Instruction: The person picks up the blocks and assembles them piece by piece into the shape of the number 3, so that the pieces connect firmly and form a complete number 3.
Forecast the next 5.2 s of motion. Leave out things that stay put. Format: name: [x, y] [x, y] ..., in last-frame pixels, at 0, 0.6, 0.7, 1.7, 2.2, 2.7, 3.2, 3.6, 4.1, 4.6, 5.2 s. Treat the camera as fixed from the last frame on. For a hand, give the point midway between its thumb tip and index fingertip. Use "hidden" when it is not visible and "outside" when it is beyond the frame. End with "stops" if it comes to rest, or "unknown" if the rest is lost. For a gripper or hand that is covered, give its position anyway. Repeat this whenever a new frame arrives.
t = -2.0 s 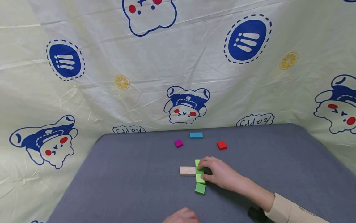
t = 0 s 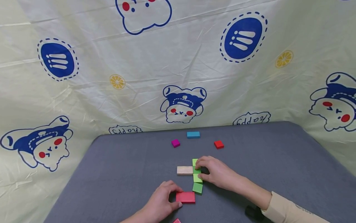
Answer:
small red block: [177, 221] [177, 221] [177, 221] [177, 221] [177, 221] [174, 220] [167, 204] [166, 196] [169, 192] stops
left hand: [190, 197] [190, 197] [190, 197] [180, 216] [182, 220] [181, 221] [175, 205] [175, 197] [177, 193] stops

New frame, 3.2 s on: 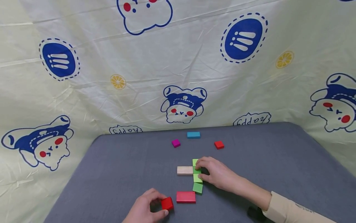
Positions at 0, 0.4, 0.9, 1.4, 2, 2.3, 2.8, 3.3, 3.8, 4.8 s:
small red block: [167, 204] [166, 196] [169, 192] stops
left hand: [175, 205] [175, 197] [177, 193] [178, 193] [178, 192] [179, 189] [178, 174] [183, 168] [186, 169] [186, 169]
right hand: [203, 173] [203, 173] [203, 173] [203, 173] [203, 173] [203, 173] [203, 173] [203, 173] [203, 173] [204, 164]

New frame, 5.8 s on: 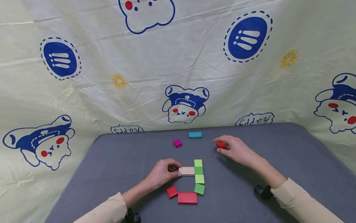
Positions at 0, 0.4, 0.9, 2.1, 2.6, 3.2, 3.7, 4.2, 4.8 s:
small red block: [221, 145] [221, 145] [221, 145] [209, 146] [202, 150] [198, 153] [197, 155] stops
right hand: [221, 145] [226, 143] [227, 144] [215, 146] [208, 148] [204, 153] stops

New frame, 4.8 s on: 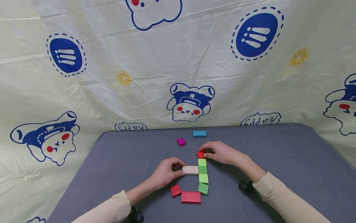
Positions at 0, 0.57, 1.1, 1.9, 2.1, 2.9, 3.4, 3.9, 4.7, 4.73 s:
left hand: [191, 168] [191, 168] [192, 169] [192, 169] [192, 169] [192, 169] [191, 155] [194, 140] [196, 134] [196, 134]
right hand: [207, 152] [208, 153] [208, 165] [208, 171] stops

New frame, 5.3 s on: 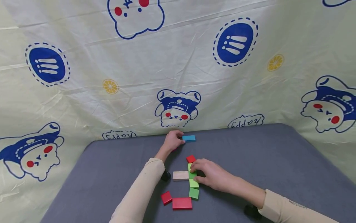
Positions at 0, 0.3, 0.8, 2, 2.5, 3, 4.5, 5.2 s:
long blue block: [189, 138] [188, 138] [188, 139] [186, 136] [185, 144] [183, 150] [182, 154] [182, 154]
left hand: [190, 137] [191, 138] [191, 139] [189, 137] [187, 145] [185, 149] [185, 154] [181, 150]

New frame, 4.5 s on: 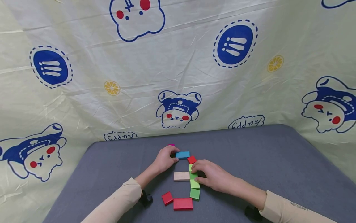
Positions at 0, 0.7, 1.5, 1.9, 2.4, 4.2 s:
left hand: [186, 154] [182, 151] [176, 145] stops

